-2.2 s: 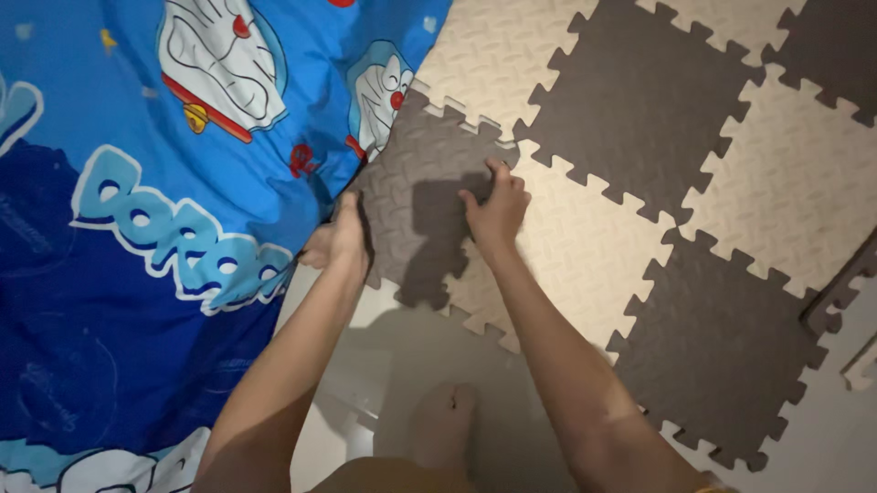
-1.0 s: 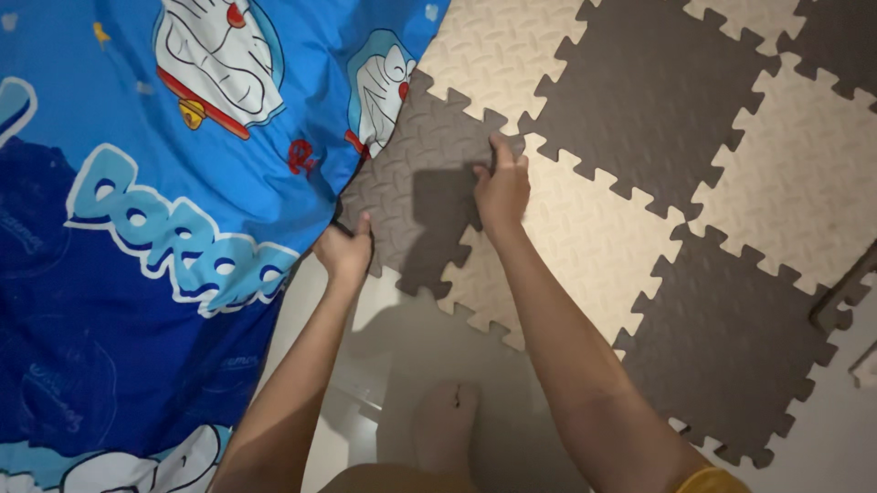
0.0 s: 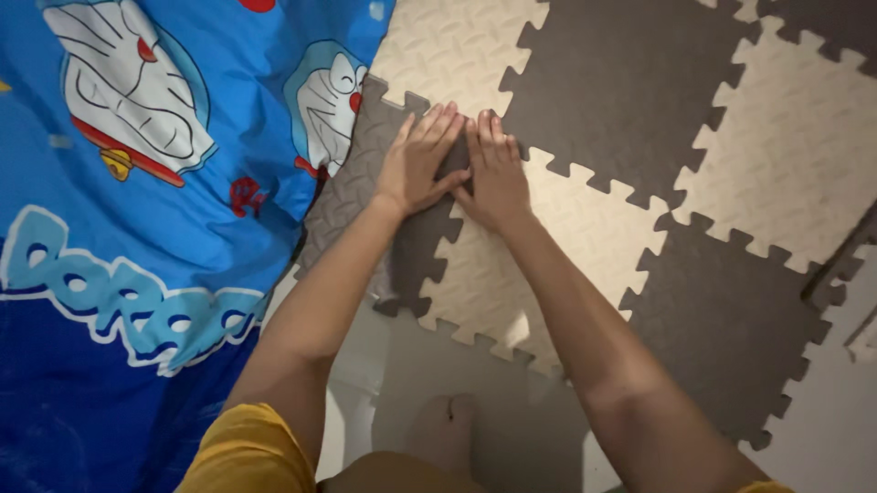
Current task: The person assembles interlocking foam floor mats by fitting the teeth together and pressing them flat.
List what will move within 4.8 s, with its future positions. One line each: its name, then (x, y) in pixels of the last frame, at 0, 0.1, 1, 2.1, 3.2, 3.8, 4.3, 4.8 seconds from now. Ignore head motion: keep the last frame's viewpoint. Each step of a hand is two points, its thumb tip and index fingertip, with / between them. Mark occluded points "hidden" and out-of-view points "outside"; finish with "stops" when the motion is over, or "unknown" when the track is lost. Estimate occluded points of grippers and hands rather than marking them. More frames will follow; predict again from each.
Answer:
brown foam mat tile: (386, 203) (390, 200) (379, 198) (430, 210) stops
left hand: (467, 177)/(458, 116) (469, 178)/(460, 120) (382, 258)/(296, 250) (429, 179)/(392, 123) (530, 284)/(533, 218) (547, 272)/(533, 204) (579, 253)/(588, 192) (602, 308)/(629, 248)
right hand: (452, 183)/(474, 119) (453, 185)/(473, 125) (437, 168)/(460, 115) (406, 193)/(423, 139) (699, 299)/(742, 278) (747, 321)/(809, 331) (588, 253)/(632, 215) (676, 306)/(710, 272)

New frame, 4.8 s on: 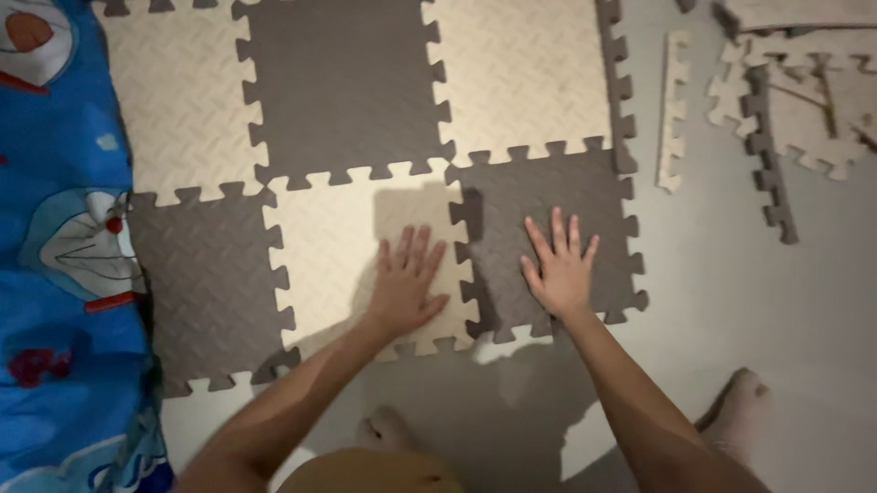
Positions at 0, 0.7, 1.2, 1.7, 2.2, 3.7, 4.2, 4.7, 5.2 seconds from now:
brown foam edge strip: (617, 82) (617, 82) (739, 65) (766, 36) (766, 36) (766, 36) (766, 36) (766, 36) hidden
cream foam edge strip: (673, 110) (673, 110) (686, 98) (689, 92) (689, 92) (689, 92) (689, 92) hidden hidden
brown foam edge strip: (767, 153) (767, 153) (835, 154) outside outside outside outside hidden hidden
cream foam tile with two straight borders: (829, 96) (829, 96) (829, 96) (829, 96) (850, 48) (792, 89) stops
brown foam mat tile: hidden outside outside outside outside outside outside outside (790, 152)
left hand: (449, 296)/(441, 238) (611, 168)/(575, 107) (653, 186)/(644, 130) (676, 233)/(646, 143) (688, 201)/(640, 128) (692, 181)/(615, 127) (689, 185)/(617, 130) (689, 172)/(642, 123) (667, 161)/(652, 141)
right hand: (521, 260)/(529, 220) (660, 270)/(645, 213) (713, 251)/(714, 188) (875, 119)/outside (867, 84)/(837, 90) outside outside outside (747, 247)/(741, 205)

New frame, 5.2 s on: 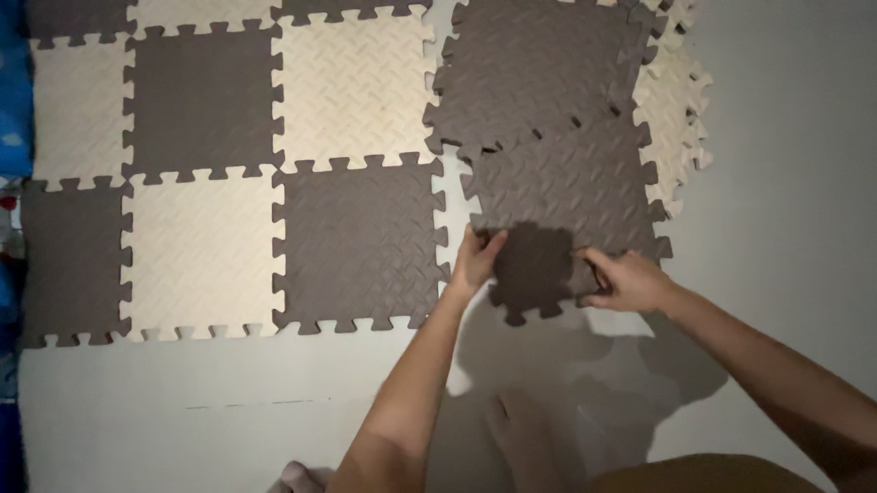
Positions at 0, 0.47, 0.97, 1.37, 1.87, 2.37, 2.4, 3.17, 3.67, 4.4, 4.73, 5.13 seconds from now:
cream foam tile with two straight borders: (671, 123) (645, 112) (746, 61) (582, 150) (381, 258) (312, 407) (300, 413) (305, 470) (505, 311) (739, 365) stops
cream foam tile with one straight border: (665, 169) (665, 169) (665, 169) (665, 169) (665, 169) (665, 169) (665, 169) (665, 169) (665, 169) (673, 127) (642, 137) (769, 111)
brown foam mat tile: (565, 212) (544, 247) (574, 219) (579, 225) stops
left hand: (504, 234)/(496, 219) (474, 260)/(459, 253) (480, 255)/(475, 253) (515, 225)/(469, 211) (310, 328)/(296, 311) (280, 468)/(266, 455) (273, 473)/(259, 459) (285, 428)/(269, 404) (393, 324)/(363, 305) (616, 394)/(603, 382) (601, 297)/(589, 279) (598, 253)/(587, 240)
right hand: (593, 296)/(582, 259) (641, 161)/(679, 169) (808, 40)/(841, 49) unknown

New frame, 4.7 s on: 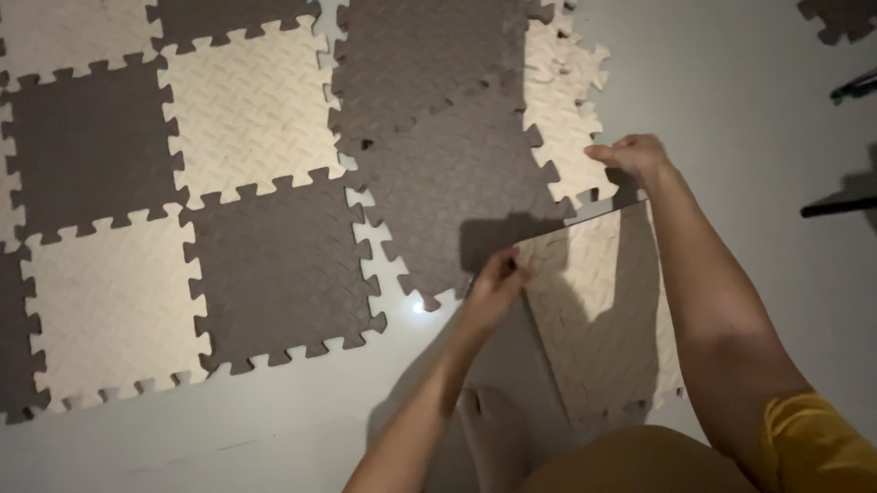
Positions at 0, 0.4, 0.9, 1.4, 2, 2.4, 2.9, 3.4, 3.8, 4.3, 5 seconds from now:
cream foam tile with one straight border: (565, 116) (653, 84) (526, 106) (315, 381) (344, 396) (332, 393) (291, 492) (311, 394) (324, 396) (338, 405) (323, 408)
left hand: (525, 274)/(518, 258) (519, 231)/(516, 219) (333, 211)/(369, 186) (263, 342)/(261, 340) (285, 352)/(283, 346) (222, 345)/(206, 336) (309, 410)/(317, 364) (264, 378)/(274, 367) (281, 382)/(296, 373) (308, 405)/(301, 411) (397, 401)/(378, 328)
right hand: (590, 152)/(607, 157) (717, 101)/(756, 95) (693, 129)/(737, 61) (432, 370)/(435, 320) (441, 375)/(454, 371) (431, 357)/(430, 340) (376, 343)/(367, 313) (444, 327)/(438, 323) (447, 344)/(460, 308) (437, 349)/(449, 307) (430, 344)/(440, 305)

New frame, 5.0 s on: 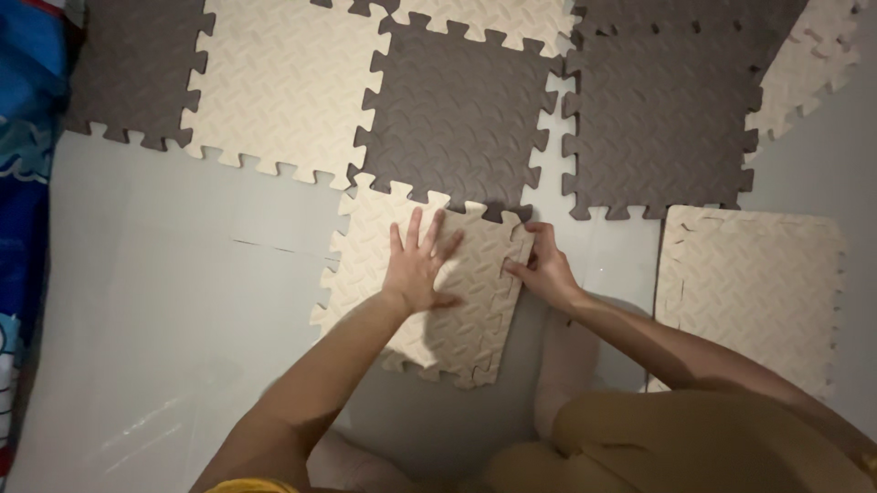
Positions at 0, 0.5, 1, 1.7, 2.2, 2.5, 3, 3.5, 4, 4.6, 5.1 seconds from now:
cream foam tile with one straight border: (422, 283) (427, 290) (426, 290) (425, 295) (416, 266) stops
left hand: (458, 307)/(460, 231) (471, 287)/(457, 230) (471, 288)/(457, 227) (476, 289)/(482, 226) (433, 290)/(435, 234) (431, 287)/(423, 220) (441, 396)/(484, 346) (423, 275)/(424, 224) (401, 215)/(361, 146) (397, 146)/(341, 91) (381, 127)/(340, 91)
right hand: (508, 263)/(528, 229) (517, 272)/(515, 226) (522, 269)/(513, 224) (536, 256)/(546, 230) (503, 316)/(495, 246) (505, 311)/(501, 238) (500, 315)/(513, 246) (483, 299)/(474, 237) (475, 297)/(459, 242) (443, 215)/(417, 180) (406, 95)/(387, 41)

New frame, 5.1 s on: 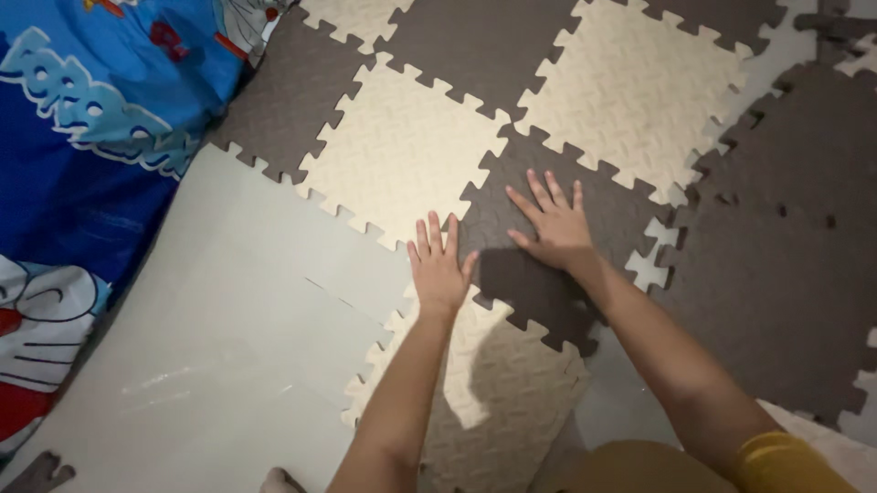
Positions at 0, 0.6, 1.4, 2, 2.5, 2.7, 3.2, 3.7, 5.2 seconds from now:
brown foam mat tile: (774, 308) (756, 292) (815, 155) (264, 288) (285, 300) (316, 301) (334, 299) (327, 304) (334, 307)
left hand: (479, 256)/(453, 216) (488, 287)/(459, 241) (482, 269)/(442, 215) (174, 332)/(191, 318) (225, 338)/(247, 338) (267, 343)/(280, 342) (305, 353)/(301, 366) (303, 354)/(298, 372) (351, 279)/(348, 217)
right hand: (511, 236)/(510, 188) (614, 253)/(648, 211) outside (421, 205)/(409, 202) (414, 289)/(407, 292) (428, 285)/(426, 290) (425, 294)/(448, 253) (420, 300)/(420, 255) (390, 297)/(379, 249)

